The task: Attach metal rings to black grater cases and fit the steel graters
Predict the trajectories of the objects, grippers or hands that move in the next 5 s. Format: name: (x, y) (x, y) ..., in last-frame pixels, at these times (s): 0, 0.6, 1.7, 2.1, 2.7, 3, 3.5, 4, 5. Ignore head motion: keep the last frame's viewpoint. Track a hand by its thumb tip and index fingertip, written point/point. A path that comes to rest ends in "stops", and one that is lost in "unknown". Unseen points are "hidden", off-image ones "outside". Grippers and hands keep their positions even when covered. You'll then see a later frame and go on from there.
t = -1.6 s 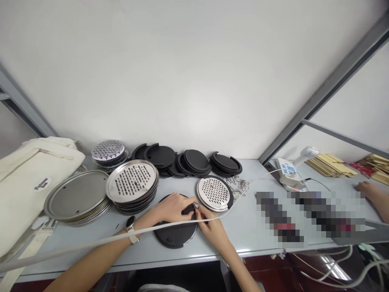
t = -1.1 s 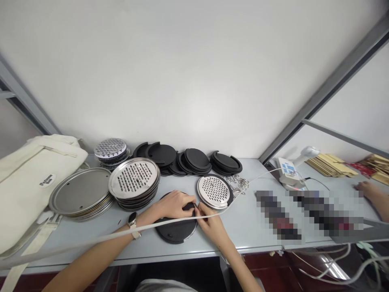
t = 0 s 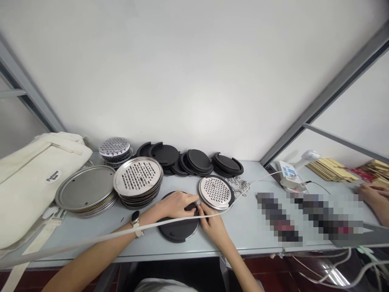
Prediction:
round black case with steel grater: (178, 218) (178, 218) (177, 217) (178, 218) (178, 217) (178, 217) (179, 216) (178, 217) (178, 210)
left hand: (194, 209)/(192, 207) (194, 210)/(193, 206) (194, 208)/(193, 205) (195, 207)/(193, 205) (195, 208)/(193, 206) (194, 208)/(194, 206) (194, 208)/(195, 205) (194, 207)/(196, 205) (192, 199)/(188, 196)

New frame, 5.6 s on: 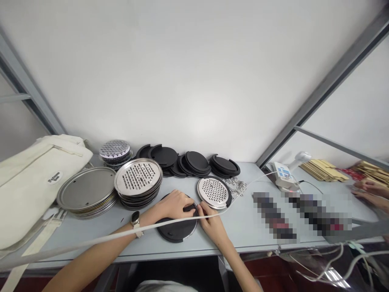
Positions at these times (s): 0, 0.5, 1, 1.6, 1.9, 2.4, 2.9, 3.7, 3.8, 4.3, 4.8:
left hand: (193, 210)/(185, 211) (194, 210)/(199, 200) (195, 210)/(198, 205) (195, 209)/(195, 208) (196, 209)/(196, 208) (196, 208)/(198, 207) (196, 209)/(199, 207) (196, 208)/(197, 208) (196, 208)/(197, 209) (197, 208)/(195, 210) (197, 209)/(194, 210)

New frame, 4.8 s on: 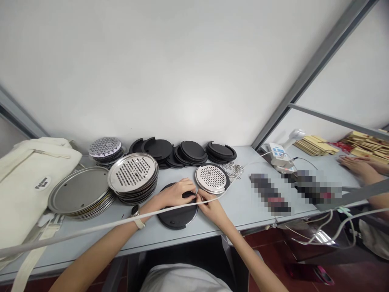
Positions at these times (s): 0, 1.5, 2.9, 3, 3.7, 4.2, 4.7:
left hand: (195, 196)/(193, 198) (195, 197)/(195, 198) (190, 189)/(193, 192) (189, 188)/(192, 192) (189, 185)/(192, 189) (191, 182)/(195, 188) (191, 186)/(196, 189)
right hand: (198, 196)/(198, 202) (197, 199)/(200, 206) (197, 196)/(191, 193) (196, 196)/(191, 194) (196, 194)/(197, 196) stops

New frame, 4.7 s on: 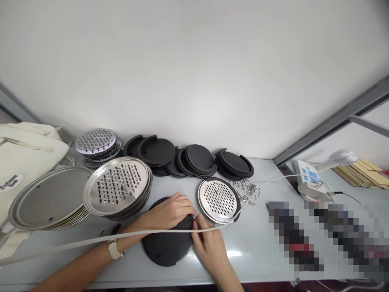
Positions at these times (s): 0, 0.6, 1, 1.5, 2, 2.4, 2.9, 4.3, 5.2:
small metal ring: (194, 217) (192, 215) (193, 215) (195, 216) (194, 215) (194, 215) (193, 213) (194, 218) (189, 207)
left hand: (189, 212)/(195, 217) (186, 211)/(194, 213) (162, 267)/(177, 224) (159, 263)/(174, 225) (159, 262)/(174, 225) (159, 262)/(174, 225) (160, 263)/(174, 225) (163, 262)/(175, 223) (164, 250)/(173, 218)
right hand: (195, 225)/(192, 222) (196, 224)/(192, 225) (196, 224)/(194, 229) (195, 222)/(196, 233) (196, 223)/(194, 229) (197, 224)/(193, 223) (196, 217)/(192, 219) (199, 233)/(192, 224) (193, 210)/(190, 211)

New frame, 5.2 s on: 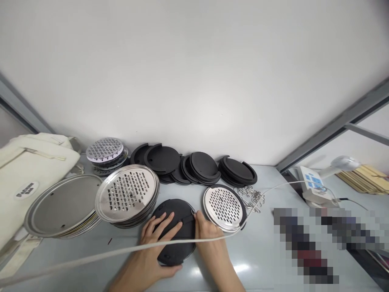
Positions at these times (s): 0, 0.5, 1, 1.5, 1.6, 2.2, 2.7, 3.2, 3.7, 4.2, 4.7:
small metal ring: (195, 214) (197, 216) (192, 228) (195, 214) (193, 211) (195, 213) (199, 220) (201, 224) (200, 228) (199, 217) (198, 216)
left hand: (171, 259)/(179, 225) (171, 260)/(180, 225) (171, 252)/(179, 222) (171, 252)/(181, 224) (170, 252)/(181, 224) (169, 255)/(182, 231) stops
right hand: (199, 217)/(196, 218) (203, 225)/(198, 224) (199, 238)/(193, 228) (198, 220)/(195, 222) (198, 217)/(195, 221) (201, 217)/(197, 223) (204, 231)/(198, 225) (204, 241)/(198, 230) (202, 235)/(198, 231) (202, 222)/(199, 221) (202, 221)/(198, 220)

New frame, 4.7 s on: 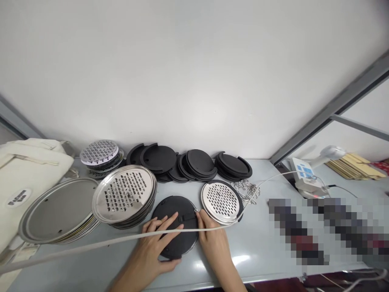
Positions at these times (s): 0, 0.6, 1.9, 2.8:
round black case with steel grater: (174, 227) (173, 226) (174, 232) (171, 238)
right hand: (201, 216)/(197, 216) (199, 216)/(197, 222) (206, 224)/(204, 226) (175, 265)/(176, 233)

